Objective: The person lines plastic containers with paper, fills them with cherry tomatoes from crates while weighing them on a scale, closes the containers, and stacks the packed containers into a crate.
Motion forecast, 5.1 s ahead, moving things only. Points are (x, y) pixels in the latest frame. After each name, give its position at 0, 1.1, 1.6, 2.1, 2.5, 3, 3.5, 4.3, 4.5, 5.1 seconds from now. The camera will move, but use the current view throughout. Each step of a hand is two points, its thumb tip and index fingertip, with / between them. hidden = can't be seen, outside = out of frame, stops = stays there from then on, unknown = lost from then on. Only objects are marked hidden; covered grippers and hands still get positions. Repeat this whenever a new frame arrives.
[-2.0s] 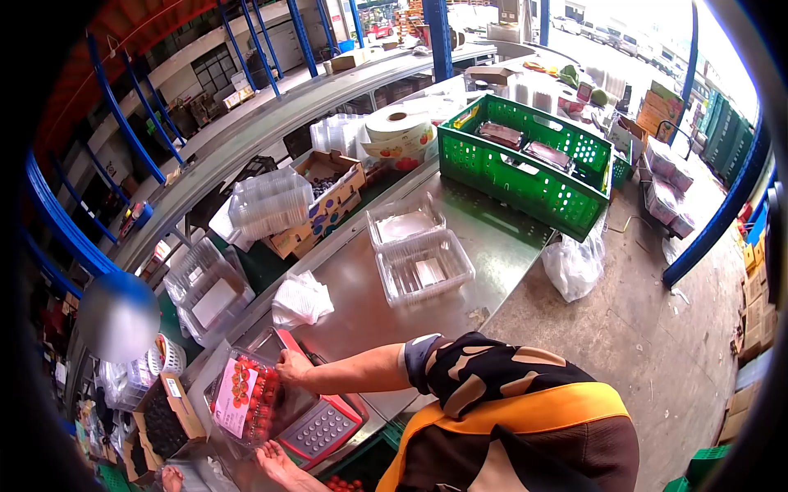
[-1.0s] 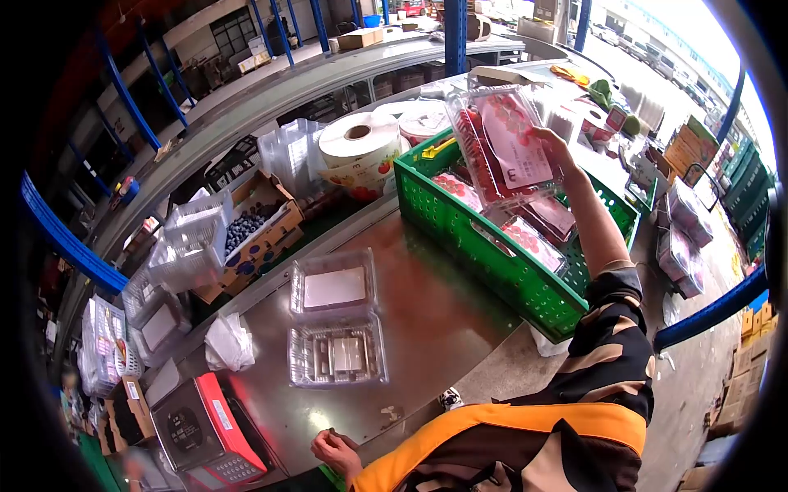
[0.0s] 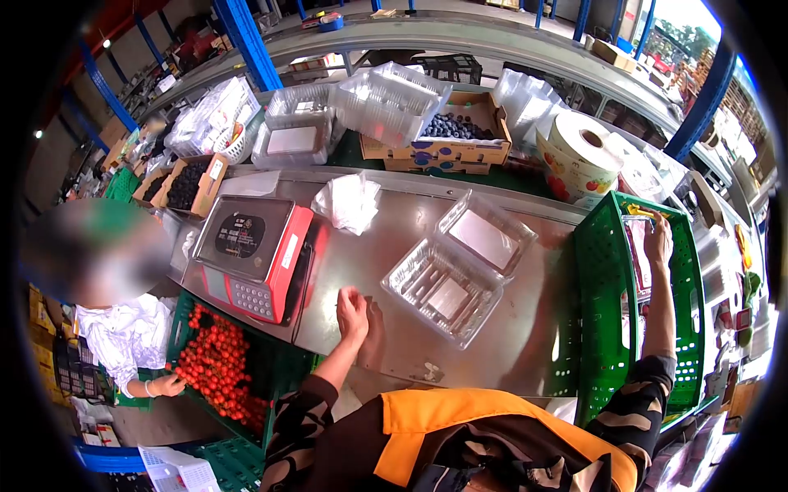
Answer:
clear clamshell tomato container with pink label: (446, 287) (455, 288) (454, 276) (365, 239) (234, 242) stops
white paper liner: hidden (462, 282) (448, 282) (345, 244) (224, 252) stops
cherry tomato vine bunch: hidden hidden hidden hidden hidden (224, 352) (204, 356) (194, 324) (183, 316) (226, 244)
left hand: (361, 296)/(355, 290) (430, 281)/(437, 282) (364, 293)/(369, 291) (313, 383)/(314, 378) (226, 380)/(224, 378) (215, 362)/(216, 359) (185, 357)/(182, 352) (171, 323)/(168, 317) (160, 315)/(158, 309) (200, 250)/(203, 245)
right hand: (645, 224)/(651, 216) (439, 328)/(442, 326) (458, 316)/(469, 304) (347, 298)/(344, 293) (221, 272)/(221, 268) (310, 280)/(311, 276) (339, 297)/(340, 294) stops

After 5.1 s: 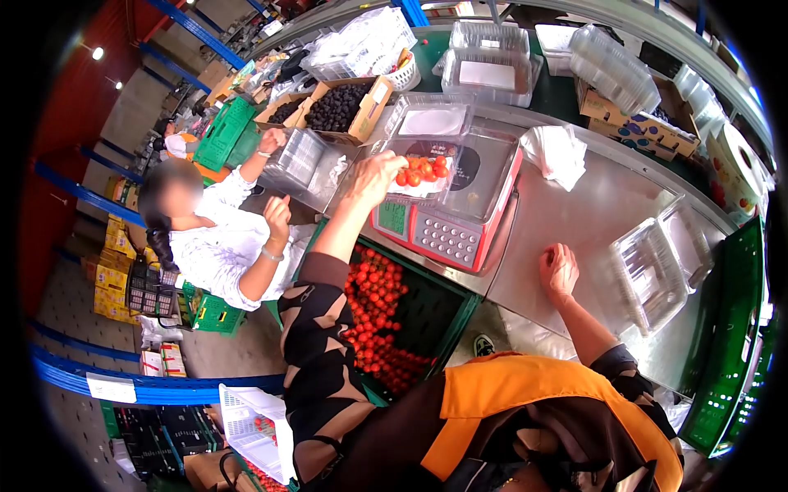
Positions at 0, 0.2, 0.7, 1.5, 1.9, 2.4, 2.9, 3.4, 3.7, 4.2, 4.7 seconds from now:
cherry tomato vine bunch: (419, 172) (421, 182) (409, 186) stops
cherry tomato vine bunch: hidden hidden hidden hidden (375, 272) (376, 272) (357, 285) (331, 264) (344, 172) (407, 170) (405, 175)
left hand: (396, 173)/(402, 167) (410, 178)/(413, 174) (369, 292)/(372, 287) (353, 282)/(354, 277) (362, 270)/(360, 279) (367, 272)/(368, 279) (347, 290)/(345, 288) (308, 253)/(306, 240) (324, 162)/(319, 153) (397, 185)/(404, 180) (371, 260)/(369, 267)

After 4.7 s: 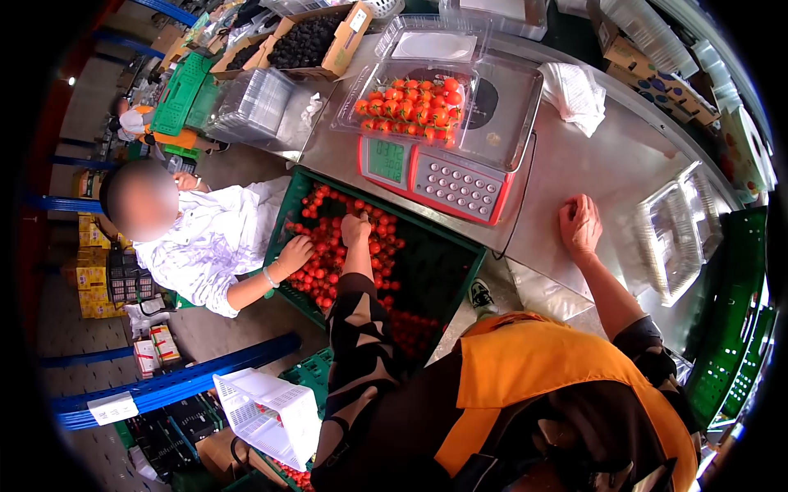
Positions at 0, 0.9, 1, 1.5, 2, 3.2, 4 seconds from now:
cherry tomato vine bunch: (367, 225) (334, 246) (338, 232) (376, 66) (403, 97) (391, 95) hidden
cherry tomato vine bunch: hidden hidden hidden hidden hidden (337, 248) (340, 67)
left hand: (358, 212)/(356, 219) (317, 257)/(319, 247) (321, 242)/(324, 236) (378, 55)/(379, 49) (378, 99)/(387, 85) (318, 256)/(317, 247) (311, 62)/(309, 42)

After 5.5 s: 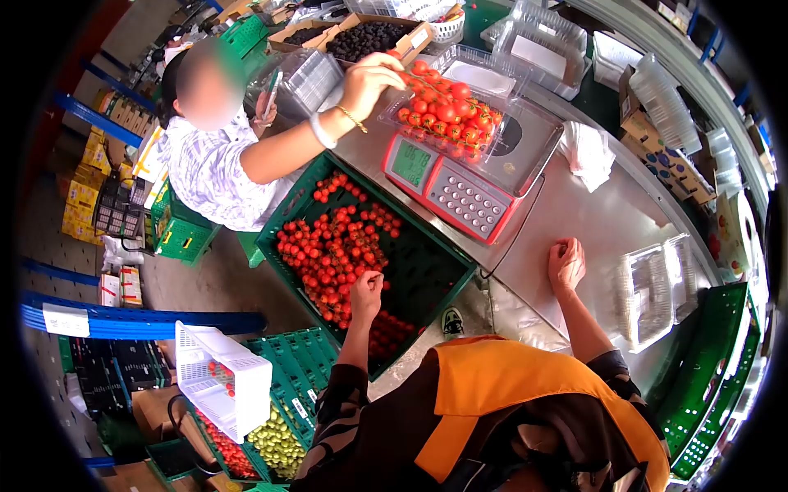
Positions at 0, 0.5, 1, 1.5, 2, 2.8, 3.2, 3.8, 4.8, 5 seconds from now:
small cherry tomato vine bunch: hidden hidden hidden hidden (386, 223) (347, 219) (388, 159) (449, 104) (437, 96) (437, 96)
left hand: (381, 275)/(378, 276) (371, 272)/(370, 269) (346, 288)/(345, 287) (365, 253)/(364, 251) (369, 215)/(368, 207) (333, 216)/(337, 213) (394, 151)/(398, 146) (472, 102)/(481, 99) (320, 260)/(325, 253) (343, 170)/(348, 165)
right hand: (561, 247)/(563, 243) (575, 198)/(574, 196) (545, 112)/(544, 112) (578, 160)/(578, 157) (557, 234)/(559, 232) (558, 233)/(560, 231) (560, 236)/(563, 234) (561, 237)/(563, 235) (524, 67)/(516, 85) (519, 65)/(506, 74)

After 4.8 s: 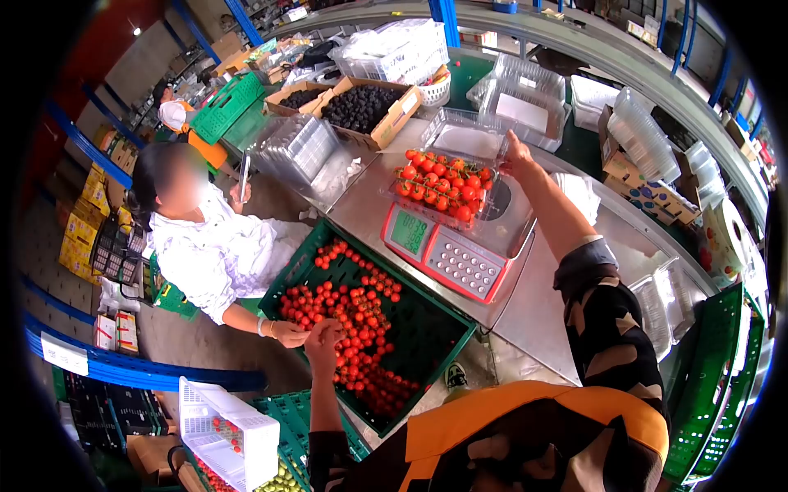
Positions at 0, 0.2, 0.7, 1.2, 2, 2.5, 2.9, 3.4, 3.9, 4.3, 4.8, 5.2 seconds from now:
clear clamshell tomato container with pink label: (443, 183) (442, 180) (471, 182) (480, 182) (496, 182) (634, 260) hidden hidden (749, 353) stops
clear clamshell container: (655, 311) (655, 311) (655, 311) (655, 311) (655, 311) (655, 311) (655, 311) (655, 311) (655, 311) (655, 311) (639, 318) (639, 320)
left hand: (327, 327)/(332, 320) (347, 244)/(351, 238) (412, 186)/(421, 195) (427, 204)/(422, 205) (460, 200)/(455, 205) (570, 339)/(569, 331) (567, 352)/(568, 349) (568, 346)/(570, 345) (567, 346)/(569, 342) (574, 348)/(575, 344) (577, 252)/(576, 247) (574, 206)/(569, 203)
right hand: (509, 128)/(503, 145) (505, 131)/(493, 140) (516, 202)/(511, 212) (535, 192)/(527, 208) (516, 187)/(496, 199) (652, 279)/(631, 266) unknown

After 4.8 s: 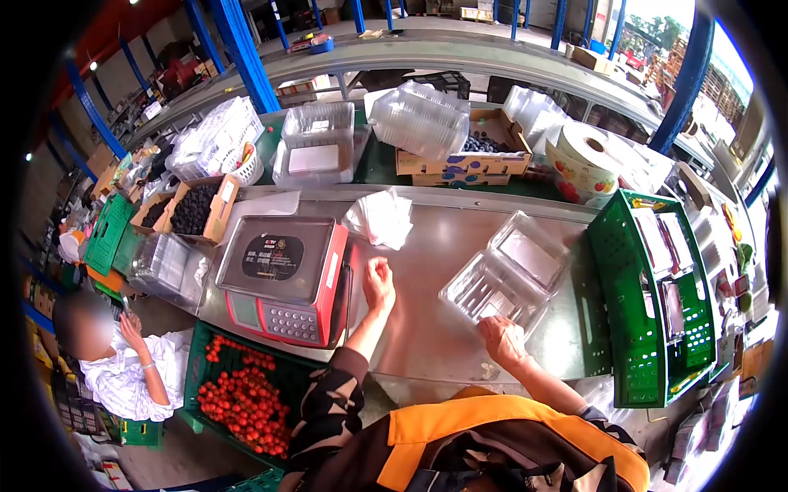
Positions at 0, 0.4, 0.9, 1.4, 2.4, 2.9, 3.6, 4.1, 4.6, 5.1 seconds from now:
clear clamshell container: (492, 293) (492, 295) (489, 303) (510, 271) (301, 235) (253, 264) (261, 258) stops
white paper liner: hidden (379, 217) (495, 282) (500, 281) (304, 235) (259, 266) stops
cherry tomato vine bunch: hidden hidden hidden hidden hidden (251, 380) (249, 386) (227, 384) (197, 280) (251, 280)
left hand: (387, 267)/(384, 262) (384, 222)/(378, 221) (466, 262)/(475, 263) (485, 309)/(493, 297) (369, 385)/(365, 372) (262, 385)/(261, 381) (245, 386)/(246, 382) (212, 392)/(207, 378) (179, 284)/(177, 269) (253, 282)/(252, 277)
right hand: (484, 327)/(486, 327) (489, 334)/(492, 330) (487, 338)/(491, 334) (516, 296)/(516, 295) (305, 284)/(308, 281) (251, 295)/(245, 283) (394, 306)/(397, 303) stops

